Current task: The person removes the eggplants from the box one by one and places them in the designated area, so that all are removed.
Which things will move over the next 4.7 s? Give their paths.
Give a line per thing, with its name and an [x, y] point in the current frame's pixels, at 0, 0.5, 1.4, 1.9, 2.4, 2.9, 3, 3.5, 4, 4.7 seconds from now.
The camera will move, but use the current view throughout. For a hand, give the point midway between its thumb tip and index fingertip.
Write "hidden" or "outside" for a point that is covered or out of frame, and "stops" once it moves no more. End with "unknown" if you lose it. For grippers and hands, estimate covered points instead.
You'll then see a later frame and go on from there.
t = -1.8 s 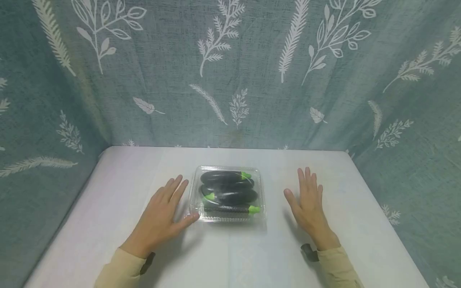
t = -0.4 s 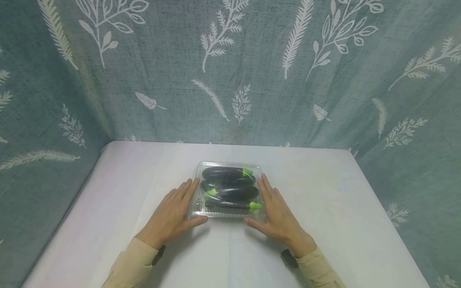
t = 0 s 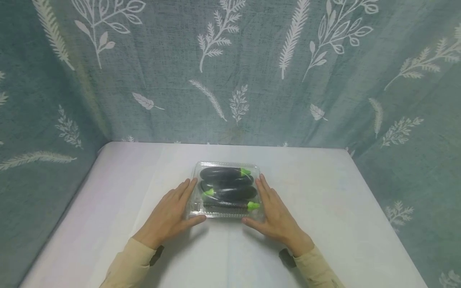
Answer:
left hand: [195, 197] [195, 197] [195, 194] [194, 194] [195, 195] [195, 196] [195, 197] [195, 196] [192, 196] [187, 176]
right hand: [244, 199] [244, 198] [244, 199] [247, 199] [249, 201] [250, 202] [250, 202] [250, 203] [251, 201] [261, 179]

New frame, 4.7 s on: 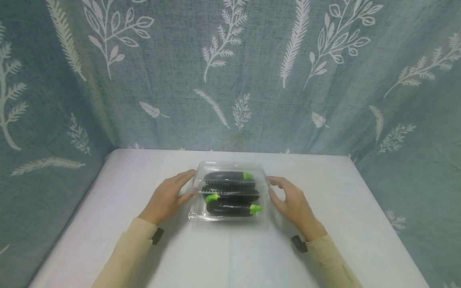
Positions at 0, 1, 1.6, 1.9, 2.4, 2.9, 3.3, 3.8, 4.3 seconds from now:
clear plastic clamshell box: [228, 190] [228, 184] [228, 175] stops
left hand: [190, 181] [193, 163] [194, 153] [195, 148] [194, 145] [190, 142] [186, 144] [189, 157] [196, 178]
right hand: [263, 185] [255, 166] [253, 155] [253, 151] [253, 150] [257, 150] [266, 153] [277, 155] [275, 156]

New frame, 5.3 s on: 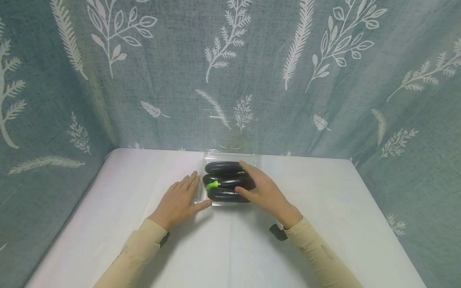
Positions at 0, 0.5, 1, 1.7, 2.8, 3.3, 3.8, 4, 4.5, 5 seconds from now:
dark eggplant with green stem: [232, 195] [232, 194] [232, 194] [239, 181] [281, 163] [287, 170] [287, 176] stops
right hand: [232, 176] [218, 192] [218, 194] [228, 181] [272, 162] [279, 169] [279, 174] [279, 173] [274, 168] [254, 166]

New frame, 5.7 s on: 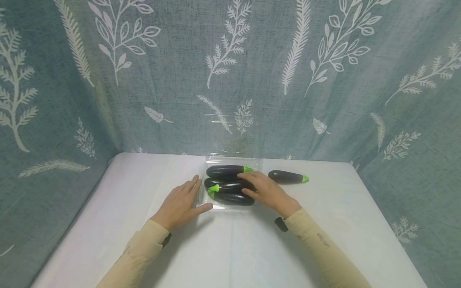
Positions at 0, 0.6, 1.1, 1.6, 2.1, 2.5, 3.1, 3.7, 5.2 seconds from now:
dark eggplant with green stem: [233, 187] [233, 188] [234, 183] [245, 174] [264, 169] [280, 173] [292, 181] [289, 188] [290, 189]
right hand: [234, 182] [234, 184] [235, 182] [246, 173] [265, 170] [280, 174] [292, 182] [289, 186] [264, 159]

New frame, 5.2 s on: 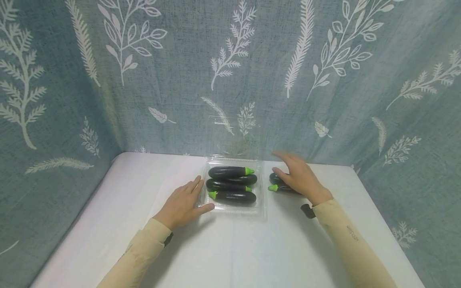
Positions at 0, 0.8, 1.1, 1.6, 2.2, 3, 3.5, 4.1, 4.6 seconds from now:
dark eggplant with green stem: [231, 172] [231, 172] [231, 172] [230, 173] [231, 172] [237, 159] [259, 148] [283, 156] [293, 168]
right hand: [266, 160] [230, 158] [223, 166] [222, 172] [223, 170] [231, 158] [254, 150] [277, 158] [287, 170]

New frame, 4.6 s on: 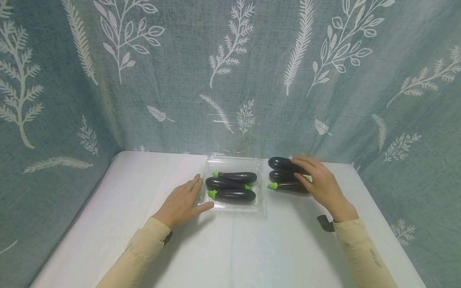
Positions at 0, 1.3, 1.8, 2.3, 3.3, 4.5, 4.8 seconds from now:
dark eggplant with green stem: [292, 166] [295, 196] stops
right hand: [287, 168] [288, 195] [288, 196] [288, 195] [273, 185] [236, 185] [232, 186]

